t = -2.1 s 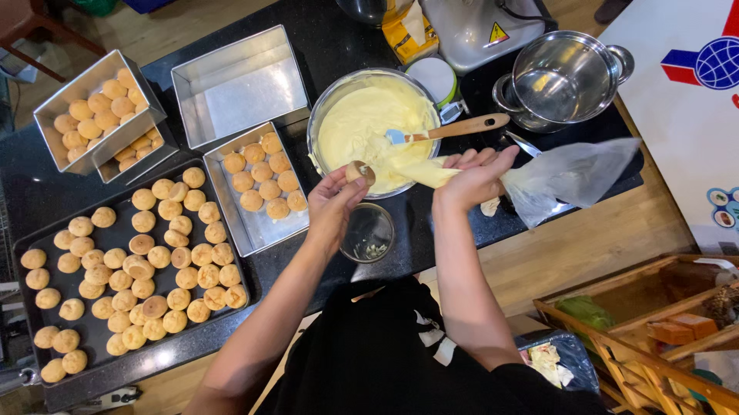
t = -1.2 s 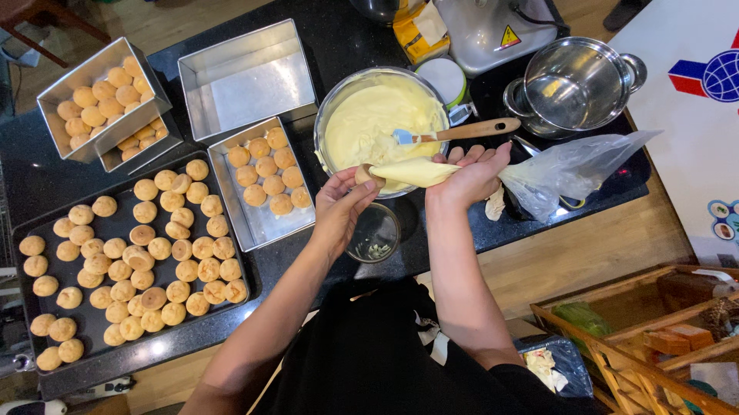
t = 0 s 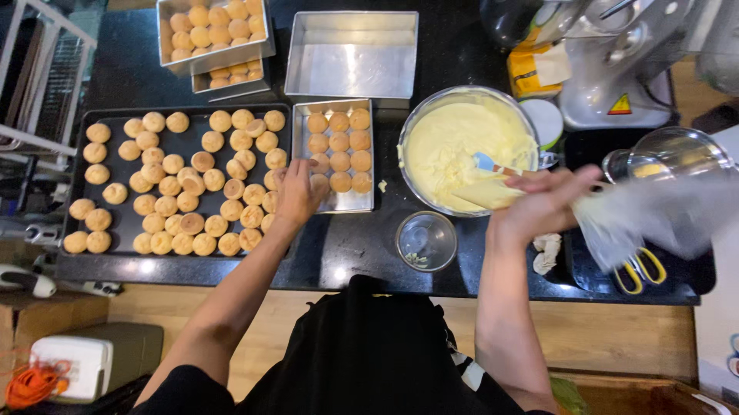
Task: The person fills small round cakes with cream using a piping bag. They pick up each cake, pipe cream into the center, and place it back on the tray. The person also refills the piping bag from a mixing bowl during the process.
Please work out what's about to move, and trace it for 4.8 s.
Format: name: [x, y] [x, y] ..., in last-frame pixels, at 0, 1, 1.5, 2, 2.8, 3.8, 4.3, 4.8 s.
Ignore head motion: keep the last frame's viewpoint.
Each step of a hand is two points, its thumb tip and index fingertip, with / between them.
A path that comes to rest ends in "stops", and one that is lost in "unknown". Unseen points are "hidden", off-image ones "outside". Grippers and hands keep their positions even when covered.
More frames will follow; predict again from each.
clear plastic piping bag: [572, 201] [528, 102] [522, 168] [549, 181] [549, 213] [567, 195] stops
small round golden cake: [216, 226] [216, 226] [216, 226] [270, 211] [398, 175] [429, 180] [434, 181] [435, 182]
left hand: [325, 185]/[317, 163] [549, 131]/[538, 107] [246, 210]/[240, 200] [218, 224]/[209, 221] [389, 175]/[400, 160] [420, 189]/[430, 165] [425, 190]/[435, 167] [431, 193]/[437, 167]
right hand: [593, 170]/[552, 190] [492, 115]/[493, 107] [549, 150]/[532, 162] [581, 164]/[533, 171] [573, 191]/[515, 193] [561, 156]/[527, 197] [562, 157]/[528, 195] [566, 161]/[532, 197]

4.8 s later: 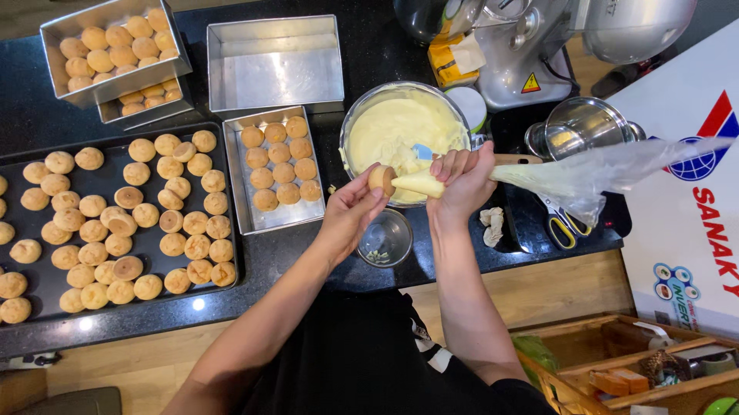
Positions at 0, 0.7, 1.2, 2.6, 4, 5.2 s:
clear plastic piping bag: [502, 174] [501, 181] [506, 183] [495, 185] [411, 142] [321, 144]
small round golden cake: [381, 180] [366, 182] [333, 173] [276, 206] [257, 217] [257, 217]
small round golden cake: [146, 214] [146, 214] [146, 214] [146, 214] [146, 214] [130, 200]
left hand: [379, 191]/[380, 165] [357, 182]/[367, 172] [329, 174]/[332, 164] [271, 204]/[265, 198] [144, 219]/[128, 211] [125, 201]/[107, 195]
right hand: [494, 143]/[471, 181] [497, 153]/[473, 179] [497, 156]/[477, 183] [486, 158]/[469, 184] [396, 120]/[392, 157] [305, 124]/[304, 159]

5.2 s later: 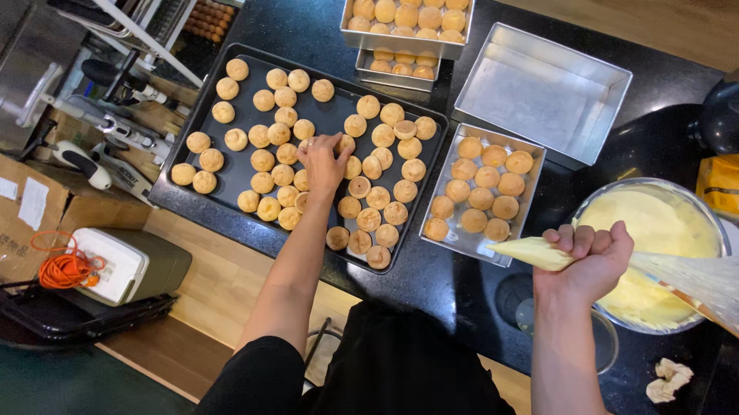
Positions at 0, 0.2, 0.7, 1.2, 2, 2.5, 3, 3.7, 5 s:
clear plastic piping bag: [633, 261] [636, 260] [643, 268] outside outside outside outside outside outside
small round golden cake: [344, 144] [347, 141] [459, 199] [573, 267] [639, 317] [648, 320] [653, 324] [597, 281] [570, 212]
left hand: [350, 149]/[340, 135] [351, 143]/[346, 138] [449, 202]/[455, 187] [574, 279]/[588, 257] [646, 329]/[659, 317] [651, 329]/[659, 318] [661, 330]/[656, 306] [594, 272]/[594, 271] [582, 209]/[552, 198]
right hand: [624, 228]/[597, 259] [623, 230]/[595, 258] [668, 244]/[613, 245] outside/[731, 346] outside outside outside outside outside

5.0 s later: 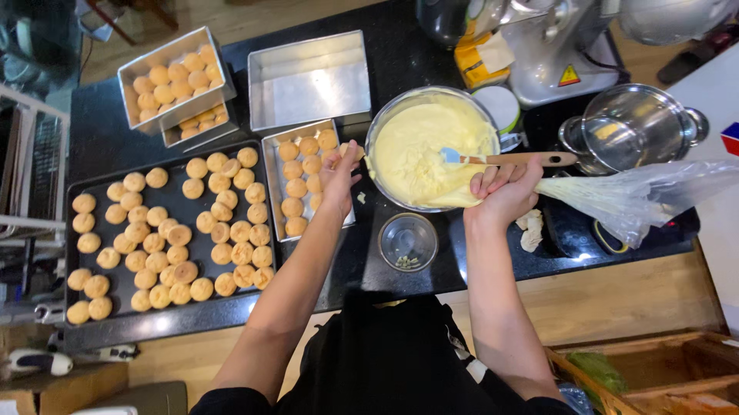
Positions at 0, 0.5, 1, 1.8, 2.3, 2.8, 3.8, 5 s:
clear plastic piping bag: [545, 187] [553, 185] [554, 188] [523, 190] [524, 196] [534, 190] [571, 188] [409, 89]
small round golden cake: [350, 152] [351, 142] [358, 144] [320, 225] [320, 227] [311, 231] stops
left hand: [353, 144]/[346, 151] [358, 139]/[346, 138] [362, 136]/[362, 134] [329, 216]/[320, 214] [337, 220]/[303, 208] [328, 186]/[316, 187] [386, 132]/[366, 98] [451, 79]/[460, 56]
right hand: [542, 155]/[516, 188] [548, 155]/[521, 189] [546, 158]/[519, 193] [522, 158]/[500, 191] [526, 163]/[501, 196] [536, 158]/[508, 191] [566, 155]/[537, 192] [447, 104]/[425, 103]

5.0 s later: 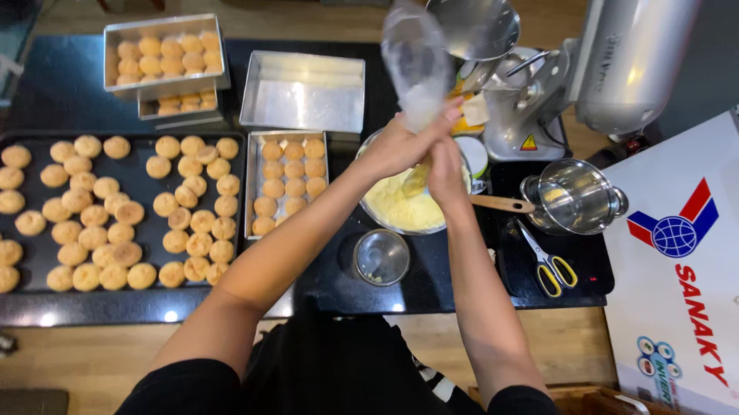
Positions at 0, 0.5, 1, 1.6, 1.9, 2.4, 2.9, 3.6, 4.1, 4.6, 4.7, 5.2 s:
clear plastic piping bag: [420, 115] [408, 233] [373, 286] [373, 286] [373, 286] [373, 286] [373, 286] [373, 286] [337, 282] [332, 267] [332, 265] [371, 259]
crumpled white tissue: [492, 256] [492, 256] [467, 267] [354, 238] [288, 244] [342, 275] [456, 251] [450, 252] stops
clear glass cup: [381, 257] [381, 257] [381, 257] [381, 257] [381, 257] [381, 257] [381, 257] [381, 257] [350, 263] [328, 243] stops
left hand: [451, 118]/[456, 103] [260, 167]/[324, 154] [227, 191]/[312, 160] [205, 193]/[343, 163] [151, 196]/[288, 177] [243, 185]/[360, 213] [254, 165]/[371, 179] [276, 272]/[283, 272] [323, 275]/[324, 249] [316, 298]/[315, 282] [331, 322]/[320, 294] [349, 288]/[346, 273]
right hand: [438, 139]/[419, 134] [421, 259]/[408, 244] [465, 282]/[464, 270] [368, 239]/[359, 215] [320, 266]/[289, 229] [376, 295]/[353, 263] [467, 265]/[464, 248] [444, 249]/[445, 248] [384, 265]/[377, 266] [324, 273]/[319, 248] [325, 247]/[323, 234] [398, 241]/[401, 239]

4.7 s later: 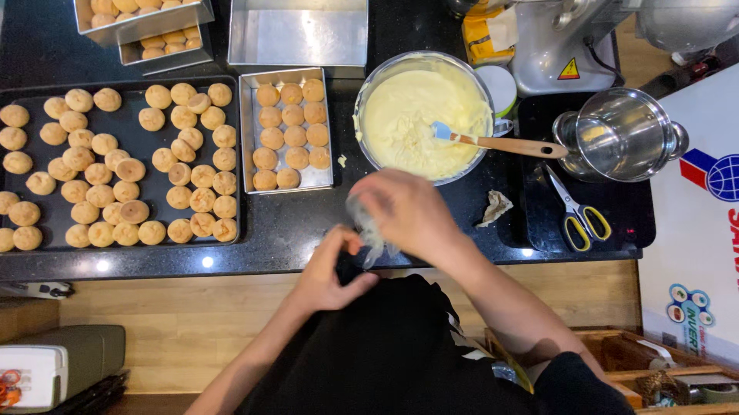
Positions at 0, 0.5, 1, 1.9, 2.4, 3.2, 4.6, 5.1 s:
clear plastic piping bag: [372, 231] [414, 217] [415, 229] [397, 226] [377, 225] [371, 224] [415, 206] [416, 209]
blue spatula with wooden handle: [500, 143] [500, 143] [500, 143] [500, 143] [500, 143] [500, 143] [492, 100] [487, 148]
clear glass cup: [367, 216] [367, 216] [367, 216] [367, 216] [380, 217] [357, 211] [404, 161] [421, 171]
left hand: [368, 274]/[355, 247] [386, 240]/[382, 224] [336, 230]/[343, 228] [316, 225]/[327, 228] [331, 210]/[339, 211] [328, 235]/[333, 228] [425, 235]/[413, 182] [426, 242]/[423, 193]
right hand: [360, 201]/[356, 186] [441, 190]/[444, 186] [474, 220]/[473, 221] [464, 220]/[458, 213] [413, 221]/[410, 221] [473, 193]/[484, 197] [514, 100]/[547, 100] [491, 148]/[509, 152]

